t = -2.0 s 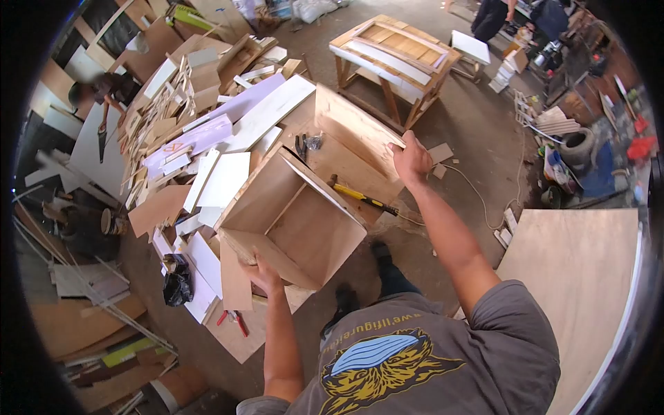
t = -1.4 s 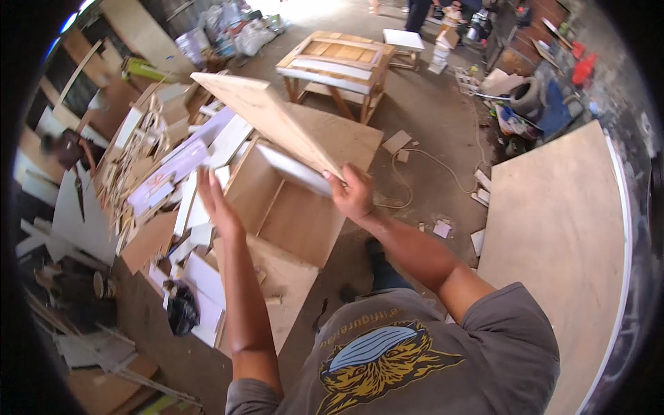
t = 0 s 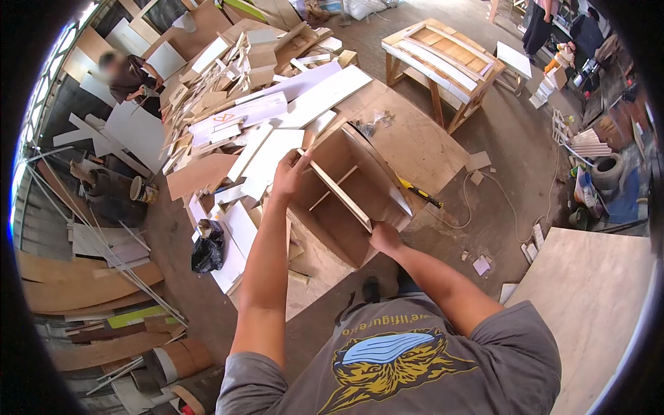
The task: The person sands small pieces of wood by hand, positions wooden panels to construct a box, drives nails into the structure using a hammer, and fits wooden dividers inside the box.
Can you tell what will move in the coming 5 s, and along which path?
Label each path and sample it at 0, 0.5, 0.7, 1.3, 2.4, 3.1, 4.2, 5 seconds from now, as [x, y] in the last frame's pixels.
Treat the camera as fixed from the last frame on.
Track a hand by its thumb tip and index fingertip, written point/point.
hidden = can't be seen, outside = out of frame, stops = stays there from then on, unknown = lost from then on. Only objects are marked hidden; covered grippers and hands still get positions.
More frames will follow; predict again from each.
right hand: [364, 234]/[369, 225] [353, 228]/[363, 217] [347, 226]/[356, 212] [353, 218]/[364, 219] [360, 219]/[366, 214] [353, 215]/[364, 216] [354, 224]/[365, 218] [354, 225]/[363, 219]

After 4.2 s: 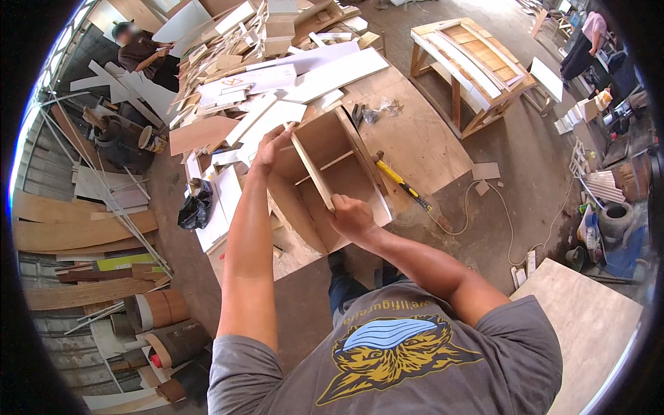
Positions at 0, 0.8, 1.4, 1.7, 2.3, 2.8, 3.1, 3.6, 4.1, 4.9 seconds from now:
wide plywood panel: [311, 171] [311, 171] [311, 172] [308, 170] [312, 170] [315, 168] [316, 168] [316, 167] [307, 177] [328, 178]
left hand: [290, 127]/[295, 125] [289, 125]/[294, 122] [288, 128]/[292, 125] [282, 124]/[292, 124] [287, 123]/[293, 125] [289, 123]/[295, 125] [288, 123]/[293, 125] [314, 148]/[284, 133] [296, 166]/[277, 151] [256, 221]/[234, 208]

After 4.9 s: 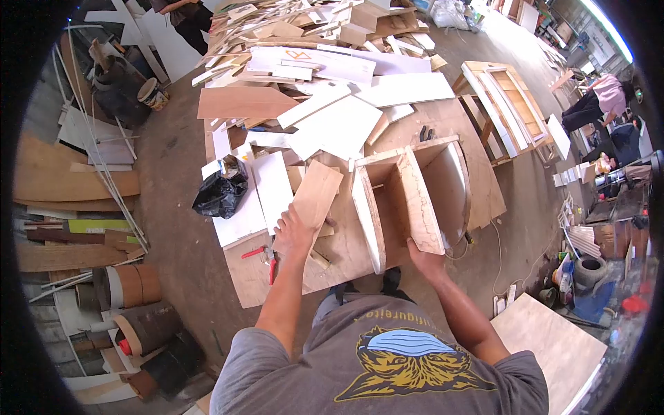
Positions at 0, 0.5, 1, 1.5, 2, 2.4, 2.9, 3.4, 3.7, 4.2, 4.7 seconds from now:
wide plywood panel: [419, 202] [413, 201] [404, 200] stops
narrow plywood board: [310, 205] [320, 206] [344, 246] [434, 292] [462, 292] [443, 267] [448, 275] stops
left hand: [315, 227]/[289, 206] [315, 217]/[303, 217] [350, 274]/[340, 266] [407, 310]/[400, 299] [434, 315]/[429, 291] [458, 246]/[456, 233] [460, 251]/[448, 237] [461, 250]/[452, 238] [463, 241]/[445, 242] stops
right hand: [409, 242]/[416, 230] [406, 248]/[417, 235] [422, 258]/[435, 224] [433, 340]/[447, 291] [451, 308]/[450, 301] [435, 282]/[437, 278] [432, 285]/[434, 269] stops

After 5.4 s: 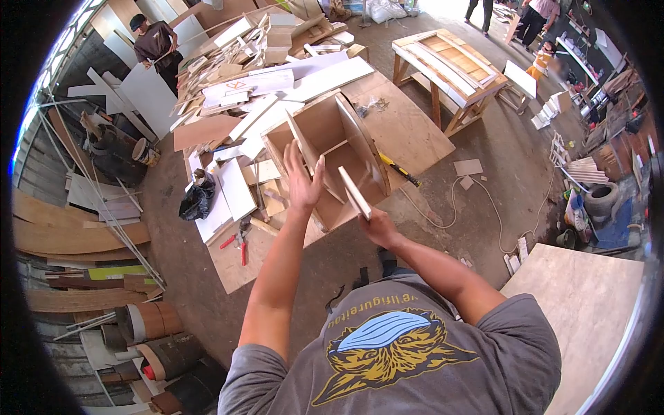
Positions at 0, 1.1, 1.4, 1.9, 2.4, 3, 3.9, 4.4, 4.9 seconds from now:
wide plywood panel: [309, 156] [220, 175] [179, 176] [237, 155] [241, 159] [246, 164] [240, 164] stops
narrow plywood board: [355, 193] [330, 150] [318, 141] [318, 136] [318, 137] [302, 145] [308, 127] [307, 128] [308, 120]
left hand: [323, 159]/[297, 141] [184, 207]/[178, 207] [159, 200]/[155, 201] [219, 170]/[222, 170] [220, 174]/[223, 177] [223, 176]/[227, 182] [262, 136]/[252, 133] [259, 144]/[261, 140] [259, 132]/[261, 131]
right hand: [361, 216]/[359, 202] [336, 170]/[340, 170] [321, 161]/[329, 162] [317, 157]/[328, 163] [319, 155]/[329, 160] [315, 155]/[312, 138] [308, 141]/[297, 121] [341, 102]/[353, 85] [339, 91]/[350, 79]

